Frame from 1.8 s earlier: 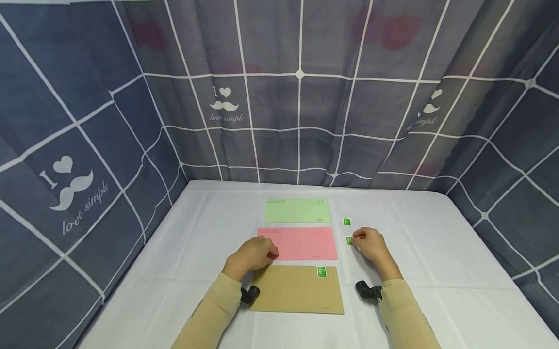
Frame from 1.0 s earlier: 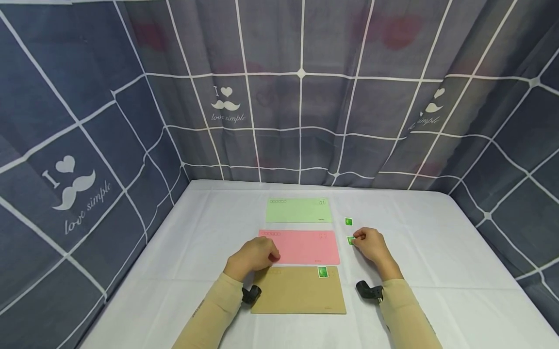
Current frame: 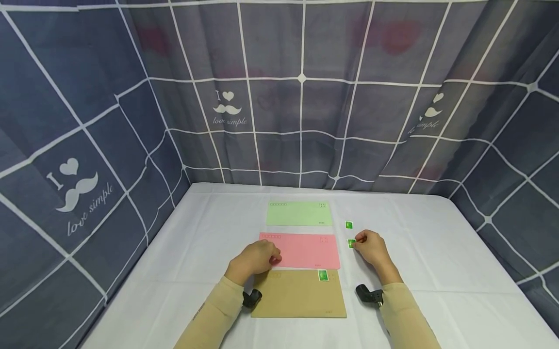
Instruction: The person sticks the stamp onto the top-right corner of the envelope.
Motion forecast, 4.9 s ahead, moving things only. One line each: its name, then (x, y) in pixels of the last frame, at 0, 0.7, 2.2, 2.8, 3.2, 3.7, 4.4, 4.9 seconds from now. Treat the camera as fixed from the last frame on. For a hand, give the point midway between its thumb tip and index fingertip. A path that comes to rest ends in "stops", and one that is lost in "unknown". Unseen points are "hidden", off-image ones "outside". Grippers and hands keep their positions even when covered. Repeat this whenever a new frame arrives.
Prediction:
green postage stamp: (352, 243) (352, 243) (351, 234) (342, 231) (334, 232) (326, 231) (317, 230) (318, 234)
right hand: (355, 245) (357, 244) (355, 232) (344, 228) (337, 229) (328, 229) (320, 229) (320, 231)

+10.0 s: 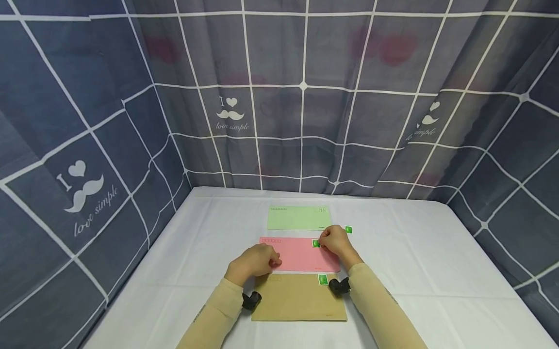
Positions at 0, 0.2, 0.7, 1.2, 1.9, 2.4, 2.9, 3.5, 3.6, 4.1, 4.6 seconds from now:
left hand: (274, 271) (274, 272) (273, 271) (278, 252) (277, 235) (276, 229) (278, 226) (278, 226) (278, 226) (277, 228) (276, 231)
right hand: (319, 244) (320, 243) (321, 243) (323, 244) (323, 243) (328, 242) (335, 246) (342, 249) (343, 249) (344, 249) (347, 245)

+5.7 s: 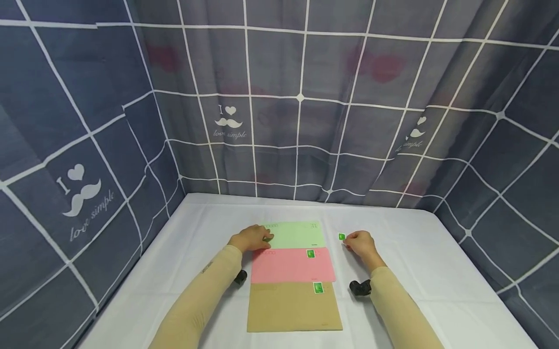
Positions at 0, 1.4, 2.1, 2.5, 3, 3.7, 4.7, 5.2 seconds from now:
green postage stamp: (341, 237) (341, 237) (341, 236) (341, 236) (343, 235) (336, 231) (328, 227) (326, 225)
right hand: (345, 244) (348, 240) (344, 239) (344, 237) (346, 235) (339, 231) (331, 226) (330, 224)

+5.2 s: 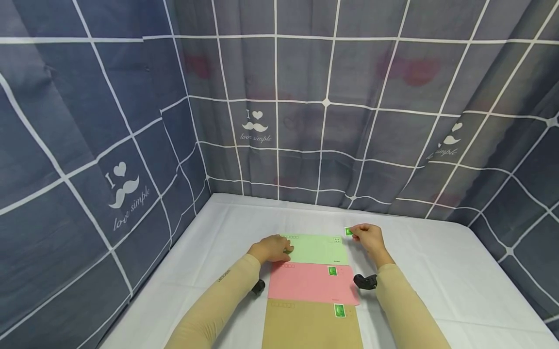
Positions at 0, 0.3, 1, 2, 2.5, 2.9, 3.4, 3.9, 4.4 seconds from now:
green postage stamp: (348, 232) (346, 231) (338, 232) (333, 235) (331, 236) stops
right hand: (352, 231) (349, 231) (339, 231) (335, 235) (333, 236) stops

